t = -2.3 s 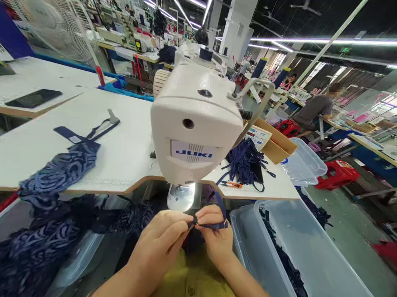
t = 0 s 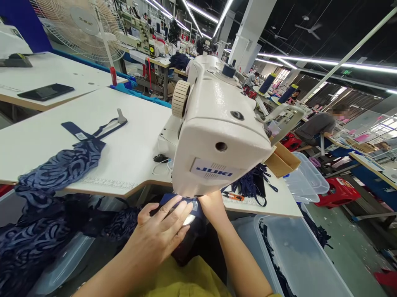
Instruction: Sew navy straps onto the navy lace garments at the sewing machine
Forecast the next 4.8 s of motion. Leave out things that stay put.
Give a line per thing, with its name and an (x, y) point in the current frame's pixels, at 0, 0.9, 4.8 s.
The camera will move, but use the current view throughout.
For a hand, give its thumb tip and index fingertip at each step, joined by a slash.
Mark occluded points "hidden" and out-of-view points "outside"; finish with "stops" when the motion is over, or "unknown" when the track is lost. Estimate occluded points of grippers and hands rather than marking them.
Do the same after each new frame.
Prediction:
navy lace bra: (188, 227) (191, 226) (188, 253)
right hand: (197, 189)/(194, 191) (196, 186)/(191, 190) (190, 229)/(184, 224)

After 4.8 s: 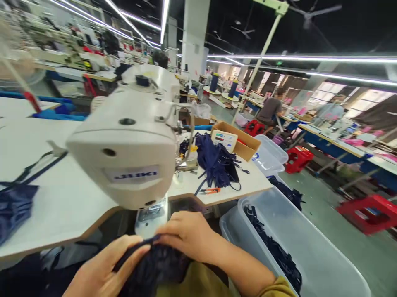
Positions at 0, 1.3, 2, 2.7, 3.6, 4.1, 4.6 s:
navy lace bra: (158, 266) (160, 235) (161, 234) (161, 230) (164, 237) stops
right hand: (156, 242)/(152, 239) (167, 200)/(165, 201) (166, 202)/(162, 202) (167, 200)/(165, 202) (169, 202)/(166, 202) (169, 202)/(166, 202) (167, 200)/(164, 200)

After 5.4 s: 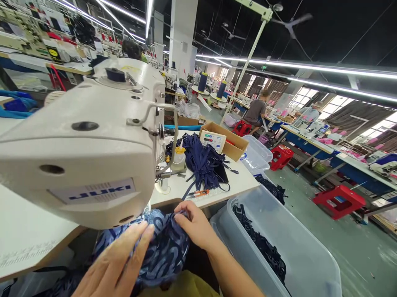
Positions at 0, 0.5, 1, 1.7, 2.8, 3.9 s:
navy lace bra: (158, 247) hidden hidden (120, 255) (118, 260) (120, 269)
navy strap: (188, 190) (187, 191) (181, 189) (153, 214) (158, 210) hidden
right hand: (174, 220)/(174, 216) (189, 173)/(185, 182) (185, 175)/(182, 178) (147, 222)/(148, 212) (147, 220)/(148, 211) (148, 209)/(146, 208)

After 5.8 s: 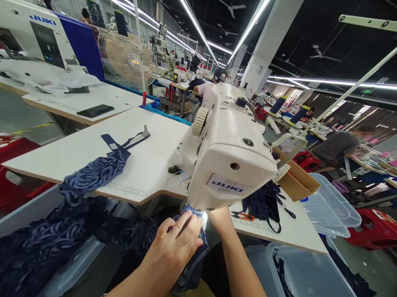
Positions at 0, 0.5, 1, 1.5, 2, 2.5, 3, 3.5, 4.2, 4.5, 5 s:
navy lace bra: (194, 247) (198, 247) (196, 248) (197, 256) (204, 270) (191, 246) (200, 242) (203, 241) (210, 232) (211, 236) (179, 224)
left hand: (200, 234)/(204, 222) (203, 232)/(207, 220) (200, 230)/(205, 217) (197, 234)/(205, 221) (200, 249)/(207, 243) (183, 235)/(184, 224) (196, 235)/(206, 223) (198, 234)/(206, 220) (207, 243)/(203, 219) (218, 266)/(205, 221) (153, 224)/(168, 201)
right hand: (203, 198)/(197, 188) (205, 198)/(199, 192) (207, 198)/(202, 194) (205, 235)/(206, 247) (208, 253)/(207, 258) (197, 223)/(198, 226) (209, 215)/(210, 215) (210, 212)/(210, 213) (246, 229)/(244, 232) (250, 233)/(246, 234) (215, 224)/(212, 214)

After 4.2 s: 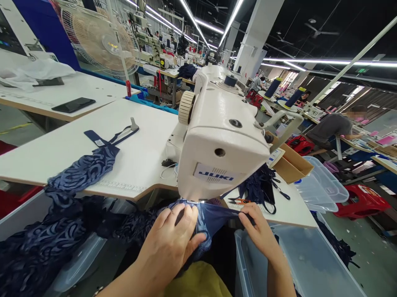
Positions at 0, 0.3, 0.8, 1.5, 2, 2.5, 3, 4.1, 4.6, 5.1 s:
navy lace bra: (206, 221) (207, 224) (173, 216) (159, 219) (151, 218) (148, 216) (152, 212) (176, 237) (236, 233) (213, 236)
left hand: (203, 232)/(198, 210) (214, 252)/(200, 211) (147, 219)/(160, 195) (178, 229)/(197, 217) (174, 226)/(194, 212) (175, 228)/(194, 211) (170, 224)/(187, 207) (156, 219)/(136, 227) unknown
right hand: (242, 214)/(240, 217) (246, 218)/(243, 219) (210, 213)/(207, 204) (207, 207)/(199, 207) (204, 201)/(201, 212) (205, 202)/(205, 213) (203, 201)/(197, 209) (210, 236)/(215, 242) (307, 209)/(304, 208) (258, 217)/(255, 216)

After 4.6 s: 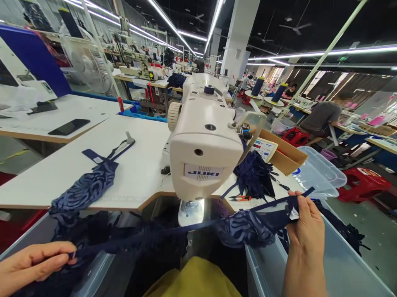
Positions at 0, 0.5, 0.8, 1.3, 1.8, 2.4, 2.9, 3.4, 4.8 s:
navy lace bra: (239, 229) (215, 233) (191, 256) (193, 248) (201, 252) (198, 255) (206, 253) (200, 252) (203, 259)
navy strap: hidden hidden (187, 229) (194, 229) (198, 232) (198, 243) (203, 238) (202, 236) (214, 228)
right hand: (300, 196)/(298, 196) (254, 209)/(252, 209) (201, 232)/(197, 229) (200, 233)/(194, 228) (205, 235)/(198, 233) (203, 248)/(199, 251) (209, 234)/(205, 242) (205, 243)/(203, 240) (207, 238)/(207, 237)

